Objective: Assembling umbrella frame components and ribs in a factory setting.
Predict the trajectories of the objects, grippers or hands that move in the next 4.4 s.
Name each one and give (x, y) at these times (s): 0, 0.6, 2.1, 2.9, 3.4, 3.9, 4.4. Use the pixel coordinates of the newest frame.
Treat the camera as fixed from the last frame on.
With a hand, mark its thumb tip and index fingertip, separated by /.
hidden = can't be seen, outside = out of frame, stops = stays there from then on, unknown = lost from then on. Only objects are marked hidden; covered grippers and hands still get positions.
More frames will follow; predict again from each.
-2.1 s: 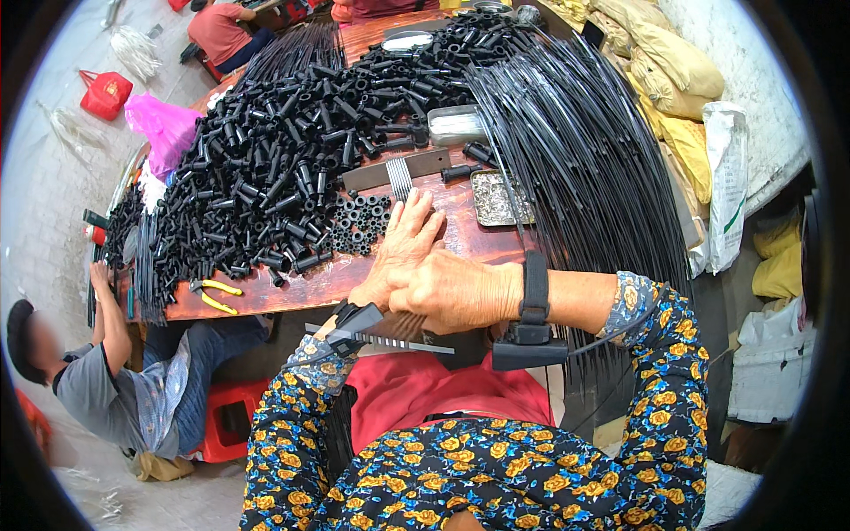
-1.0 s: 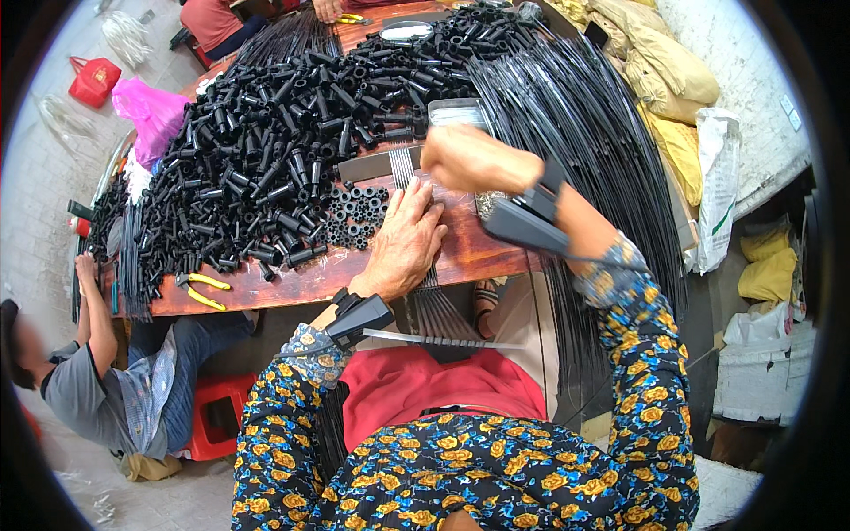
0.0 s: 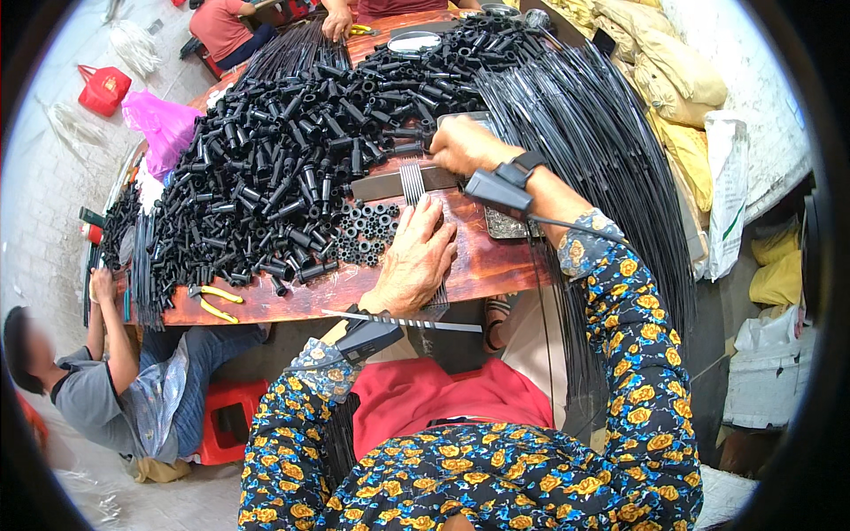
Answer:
right hand: (441, 155)/(439, 153) (473, 115)/(470, 114) (447, 167)/(430, 160) (454, 157)/(436, 153) (446, 157)/(426, 156) (445, 157)/(430, 157) (435, 139)/(431, 133)

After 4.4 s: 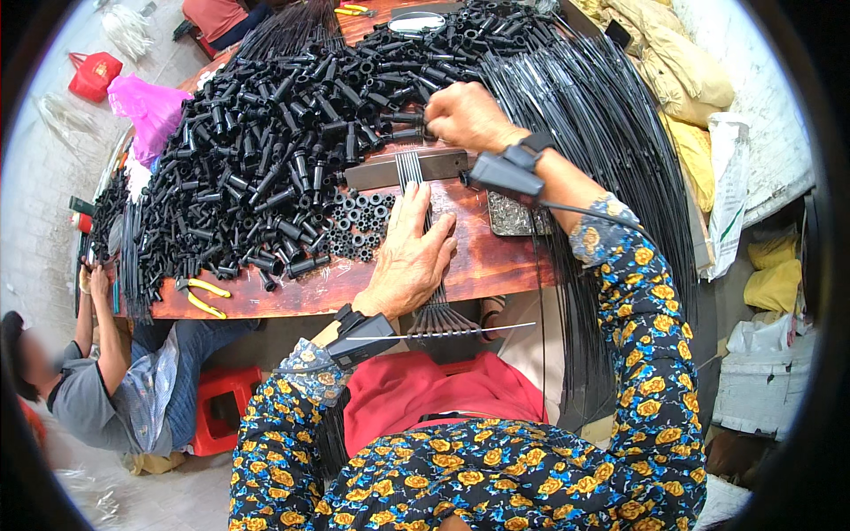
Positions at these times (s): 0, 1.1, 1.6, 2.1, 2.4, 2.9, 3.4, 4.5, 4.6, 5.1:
right hand: (437, 125)/(433, 118) (478, 103)/(477, 99) (459, 145)/(451, 145) (457, 150)/(449, 149) (455, 150)/(447, 148) (462, 141)/(433, 136) (460, 140)/(436, 136) (451, 144)/(434, 142) stops

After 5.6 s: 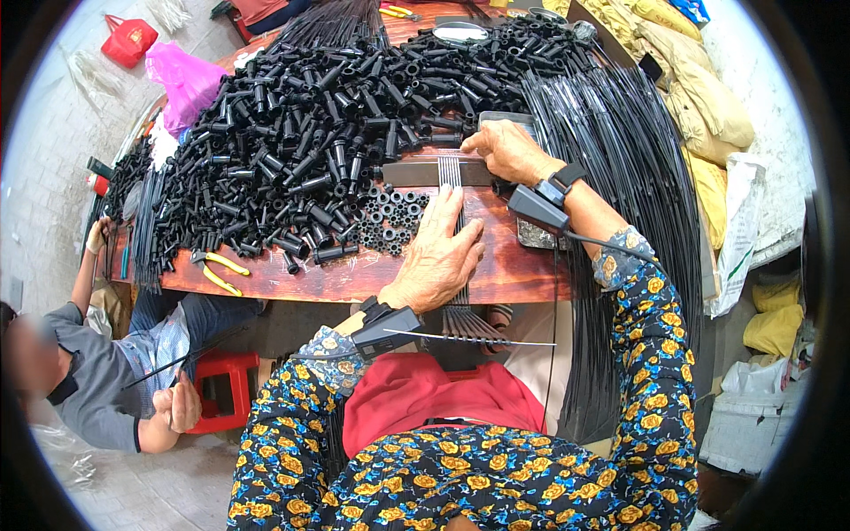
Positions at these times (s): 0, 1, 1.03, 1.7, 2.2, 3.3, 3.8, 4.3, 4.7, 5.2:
bundle of black umbrella ribs: (458, 304) (497, 285) (494, 285) (479, 270) (476, 256) (490, 205) (518, 268) (477, 310) (422, 299) (391, 319)
thin metal wire: (445, 155) hidden hidden hidden hidden hidden hidden (468, 393) (451, 385) (465, 405)
left hand: (477, 249)/(480, 222) (497, 244)/(490, 227) (498, 245)/(490, 227) (489, 232)/(484, 219) (482, 241)/(465, 200) (486, 221)/(502, 188) (487, 155)/(549, 222) (503, 303)/(517, 293) (439, 280)/(456, 266) (394, 311)/(409, 296)
right hand: (485, 153)/(467, 149) (495, 142)/(483, 129) (498, 142)/(487, 129) (507, 200)/(486, 191) (489, 272)/(454, 238) (453, 263)/(452, 238) (573, 102)/(492, 8) (506, 104)/(496, 149) (528, 314)/(537, 309) (551, 302)/(563, 305)

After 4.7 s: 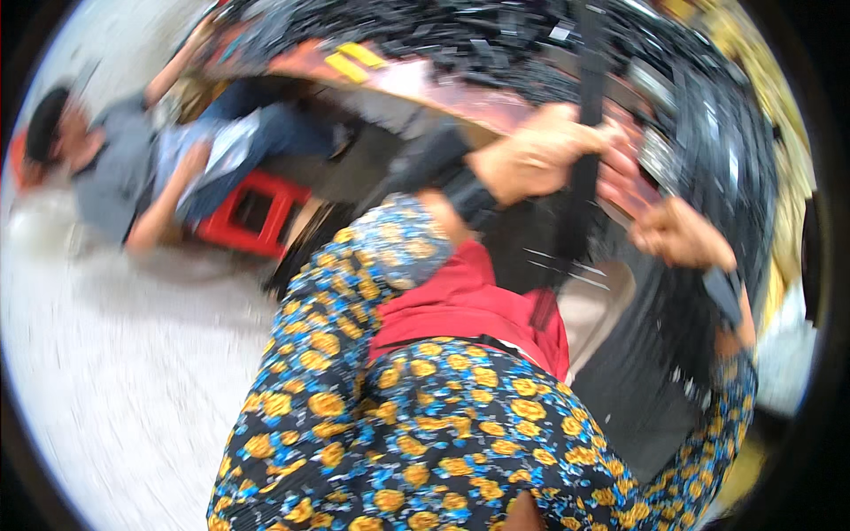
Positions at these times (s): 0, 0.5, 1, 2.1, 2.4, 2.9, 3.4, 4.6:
bundle of black umbrella ribs: (586, 153) (555, 150) (534, 109) (654, 194) (758, 252) (685, 253) (695, 254) (649, 322)
thin metal wire: (566, 260) (571, 288) (611, 200) hidden hidden hidden hidden hidden
left hand: (619, 137)/(626, 143) (574, 134)/(583, 137) (510, 43)/(534, 41) (661, 173)/(675, 170) (536, 254)/(556, 247) (536, 235)/(595, 143) unknown
right hand: (645, 242)/(651, 245) (663, 247)/(669, 258) (607, 356)/(596, 351) (730, 203)/(706, 187) (795, 227)/(781, 228) (645, 247)/(643, 241) (650, 290)/(648, 259) (693, 279)/(692, 235)

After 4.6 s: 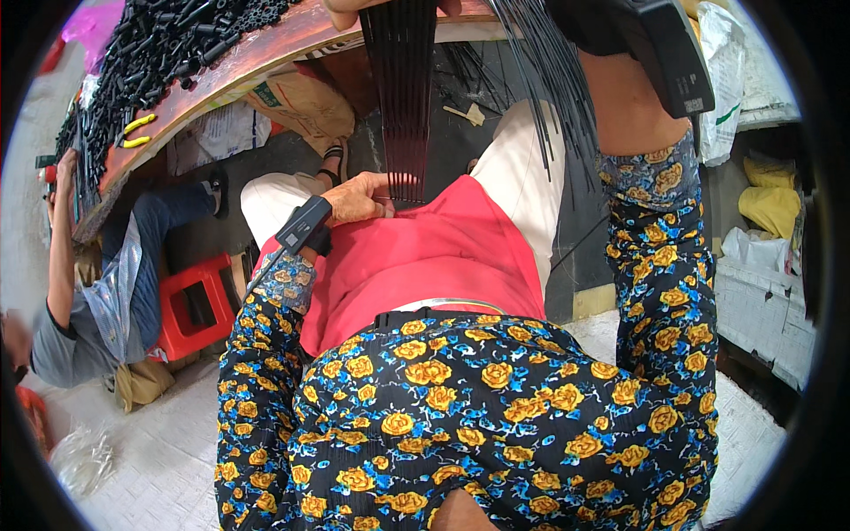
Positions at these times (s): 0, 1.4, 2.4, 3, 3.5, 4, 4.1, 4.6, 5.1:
bundle of black umbrella ribs: (402, 73) (381, 37) (336, 87) (302, 87) (379, 193) (385, 179) stops
thin metal wire: hidden hidden (300, 73) (320, 72) (336, 63) (352, 53) (331, 58) (324, 67) (333, 70)
left hand: (386, 220)/(415, 188) (390, 262)/(396, 247) (199, 292)/(205, 282) outside (282, 15)/outside (262, 110)/(292, 96) (317, 107)/(334, 97) (324, 101)/(337, 94) (310, 98)/(329, 90)
right hand: outside (312, 117)/(308, 109) (318, 163)/(332, 160) (323, 172)/(321, 163) (345, 134)/(342, 148) (338, 117)/(344, 155) (325, 118)/(330, 157) (328, 128)/(316, 137) (333, 126)/(330, 158)

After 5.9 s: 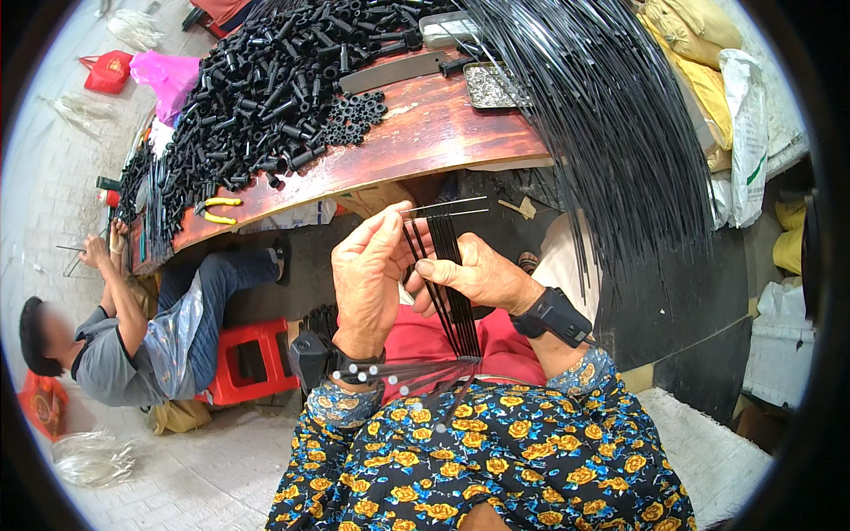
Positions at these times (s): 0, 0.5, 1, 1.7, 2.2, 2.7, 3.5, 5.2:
left hand: (387, 216)/(405, 208) (394, 222)/(403, 220) (386, 217)/(389, 212) (387, 224)/(392, 223) (417, 231)/(421, 223) (298, 169)/(297, 160) (305, 166)/(302, 160) (353, 202)/(350, 177)

